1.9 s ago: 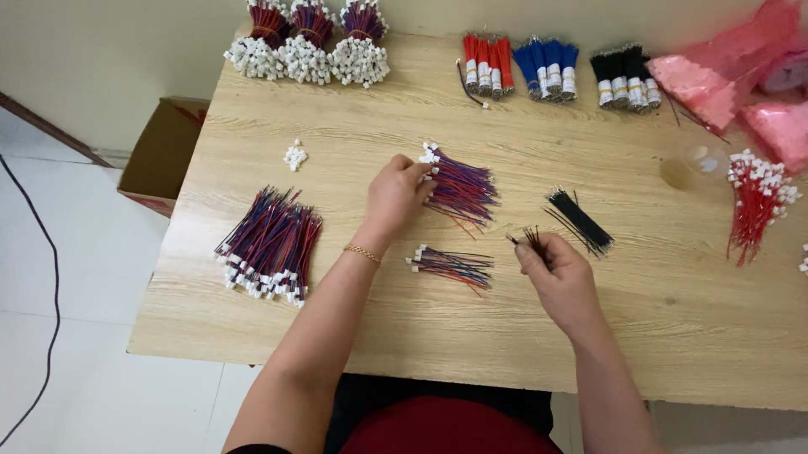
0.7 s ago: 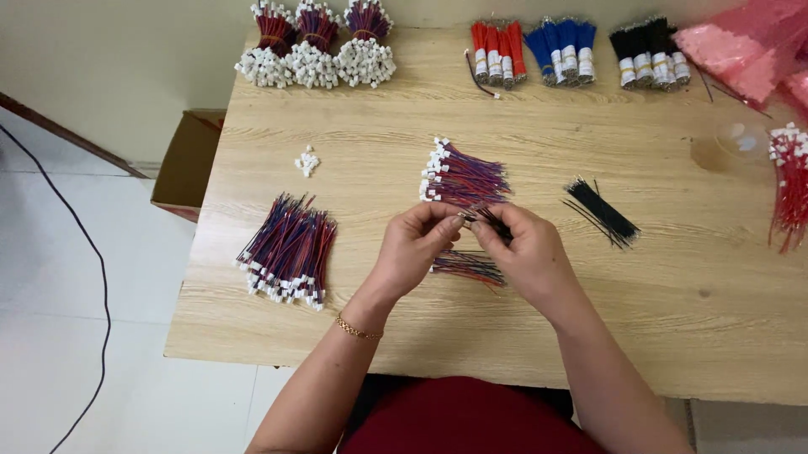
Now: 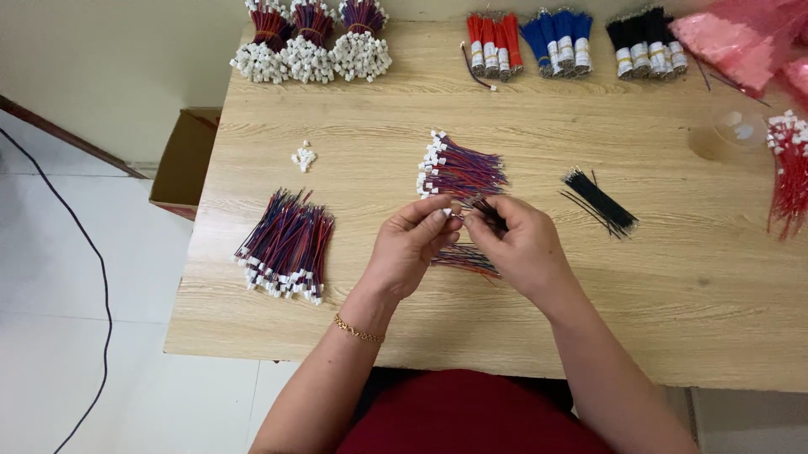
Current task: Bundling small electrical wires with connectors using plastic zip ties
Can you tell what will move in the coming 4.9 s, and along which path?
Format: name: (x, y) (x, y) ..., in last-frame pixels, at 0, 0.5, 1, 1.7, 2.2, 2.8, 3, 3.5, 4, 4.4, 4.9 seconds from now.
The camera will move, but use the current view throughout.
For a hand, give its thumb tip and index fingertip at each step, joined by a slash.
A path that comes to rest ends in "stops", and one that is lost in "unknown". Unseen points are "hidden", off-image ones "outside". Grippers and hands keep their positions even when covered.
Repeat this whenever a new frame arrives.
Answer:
small bunch of black wires: (490, 216) (491, 215) (479, 221) (544, 175) (498, 195) (489, 218) (491, 218) (492, 219) (489, 219) (484, 220) (471, 232)
red-blue wire lead with white connector: (452, 217) (456, 220) (456, 227) (458, 240) (458, 240) hidden hidden hidden hidden hidden hidden
red-blue wire lead with white connector: hidden hidden hidden hidden (452, 189) (454, 211) (454, 214) (455, 218) (454, 222) (455, 224) (450, 232)
left hand: (442, 213)/(448, 198) (441, 220)/(448, 204) (445, 224)/(450, 213) (417, 219)/(418, 206) (421, 179)/(425, 172) (455, 214)/(454, 203) (454, 214)/(455, 208) (449, 218)/(454, 212) (440, 217)/(448, 212) (443, 218)/(449, 213) (443, 231)/(447, 225)
right hand: (469, 219)/(473, 215) (470, 221)/(474, 217) (461, 226)/(466, 223) (540, 179)/(527, 184) (496, 201)/(493, 200) (476, 217)/(471, 213) (473, 220)/(471, 213) (470, 224)/(472, 216) (465, 222)/(469, 220) (466, 225)/(469, 222) (452, 233)/(455, 231)

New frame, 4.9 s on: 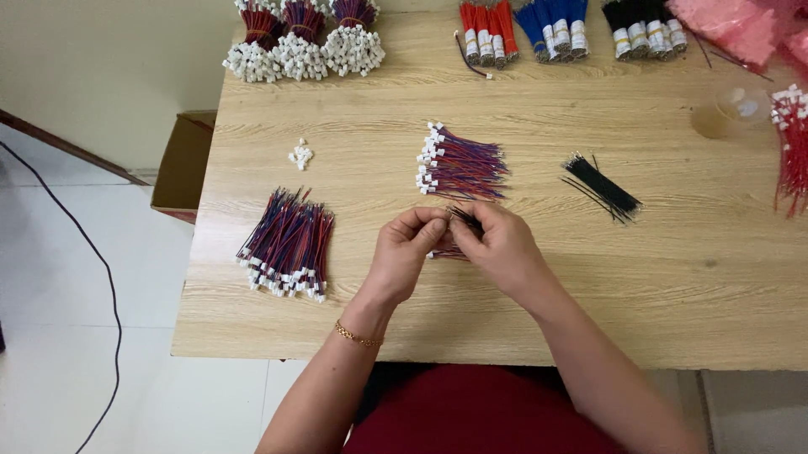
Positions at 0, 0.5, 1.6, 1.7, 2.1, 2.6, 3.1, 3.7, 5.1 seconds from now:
small bunch of black wires: (468, 221) (543, 170) (502, 204) (505, 202) (496, 205) (486, 204) (490, 195) (485, 208) (498, 195)
red-blue wire lead with white connector: hidden hidden (450, 189) (449, 186) (459, 193) (450, 204) (456, 204) (455, 212) (467, 227)
left hand: (440, 222)/(445, 215) (427, 199)/(426, 192) (429, 195)/(427, 187) (420, 182)/(425, 176) (447, 200)/(451, 185) (445, 207)/(447, 198) (448, 202)/(451, 199) (441, 209)/(446, 198) (437, 194)/(435, 187)
right hand: (448, 223)/(452, 221) (539, 175)/(525, 180) (489, 204)/(484, 197) (489, 202)/(486, 198) (475, 205)/(473, 203) (464, 207)/(466, 203) (477, 197)/(472, 200) (465, 210)/(472, 206) (488, 194)/(488, 203)

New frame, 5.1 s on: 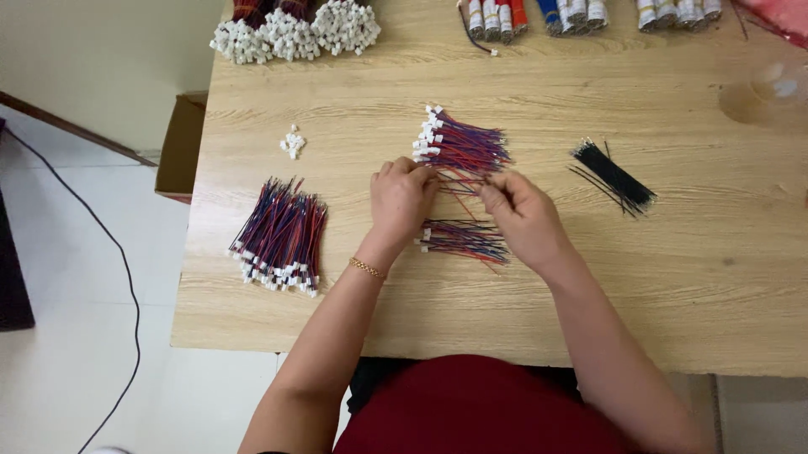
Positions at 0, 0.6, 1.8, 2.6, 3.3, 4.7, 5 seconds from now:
small bunch of black wires: (495, 189) (485, 195) (487, 207) stops
red-blue wire lead with white connector: (454, 184) (458, 188) (449, 204) (448, 208) (450, 210) (450, 221) hidden
red-blue wire lead with white connector: hidden hidden (441, 187) (441, 187) (441, 187) (439, 191) (448, 204)
left hand: (434, 183)/(432, 176) (452, 195)/(451, 179) (436, 203)/(442, 189) (434, 206)/(438, 193) (436, 206)/(441, 195) (420, 191)/(423, 181) (440, 199)/(441, 187)
right hand: (484, 188)/(484, 197) (469, 193)/(466, 189) (463, 206)/(467, 204) (459, 209)/(465, 210) (460, 213)/(468, 215) (465, 204)/(469, 204) (461, 213)/(464, 206)

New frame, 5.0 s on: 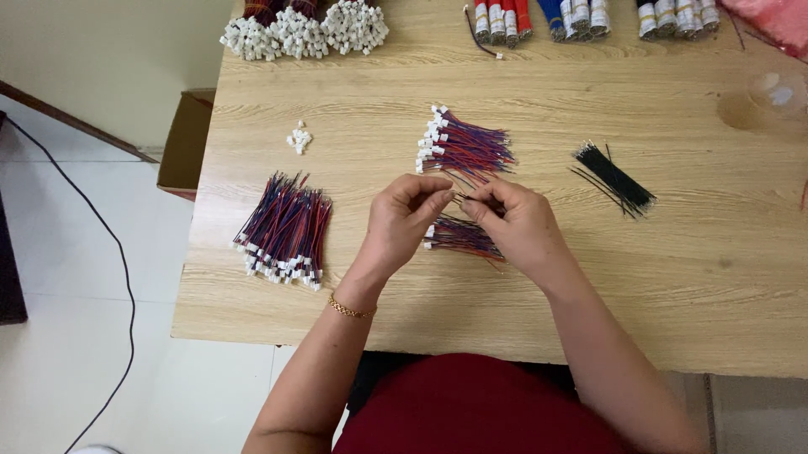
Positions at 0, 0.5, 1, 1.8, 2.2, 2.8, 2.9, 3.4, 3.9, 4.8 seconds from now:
small bunch of black wires: (489, 203) (491, 199) (475, 201) (469, 212) (466, 207) (463, 180) (463, 182) (474, 186) (469, 195) (470, 201)
red-blue wire lead with white connector: (456, 198) (452, 206) (446, 201) (446, 213) (447, 208) (453, 212) hidden hidden hidden hidden
red-blue wire lead with white connector: hidden hidden hidden hidden hidden (443, 171) (443, 171) (453, 183) (454, 199) (457, 209)
left hand: (449, 193)/(449, 181) (434, 196)/(441, 186) (429, 199)/(437, 188) (434, 209)/(438, 199) (437, 206)/(443, 196) (431, 201)/(428, 200) (430, 193)/(428, 187) (433, 181)/(442, 171) (440, 196)/(444, 184) (446, 201)/(448, 196)
right hand: (468, 208)/(471, 201) (468, 199)/(470, 195) (452, 204)/(459, 197) (451, 215)/(460, 212) (450, 209)/(458, 204) (455, 190)/(471, 187) (456, 196)/(470, 190) (465, 200)/(479, 193) (461, 196)/(461, 194) (473, 183)/(467, 191)

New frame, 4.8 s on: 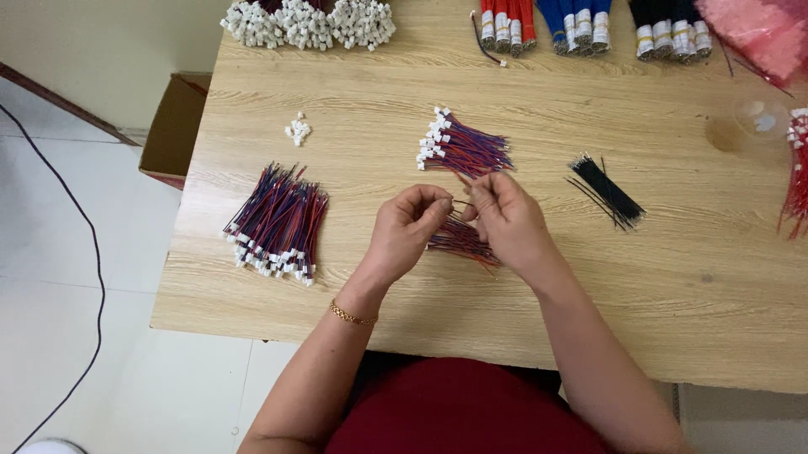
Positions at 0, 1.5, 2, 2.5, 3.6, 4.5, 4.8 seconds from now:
small bunch of black wires: (472, 204) (466, 207) (501, 172) (512, 179) (476, 200) (468, 201) (469, 201)
red-blue wire lead with white connector: hidden hidden (455, 165) (465, 163) (446, 199) stops
left hand: (446, 203)/(449, 198) (442, 214)/(447, 206) (436, 165)/(437, 158) (444, 153)/(449, 144) (431, 197)/(439, 187) stops
right hand: (477, 186)/(469, 194) (457, 211)/(461, 212) (497, 172)/(498, 178) (489, 179)/(491, 170) (457, 199)/(460, 197) stops

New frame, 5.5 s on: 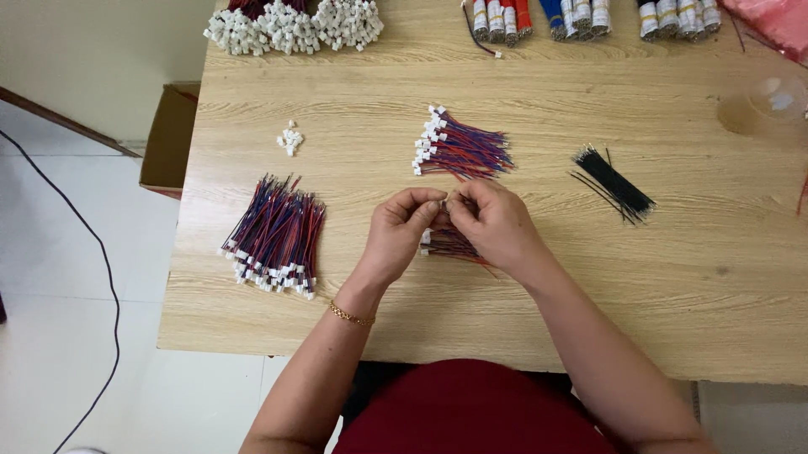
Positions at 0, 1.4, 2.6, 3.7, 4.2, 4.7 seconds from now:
red-blue wire lead with white connector: hidden (442, 172) (442, 201) (441, 201) (446, 206) (447, 208)
left hand: (437, 203)/(443, 194) (425, 178)/(424, 173) (425, 191)/(432, 185) (426, 201)/(431, 187) (433, 203)/(436, 192) (393, 204)/(401, 187)
right hand: (448, 204)/(454, 204) (465, 194)/(465, 193) (455, 198)/(457, 203) (451, 204)/(458, 204) (450, 206)/(455, 207) (437, 258)/(449, 208)

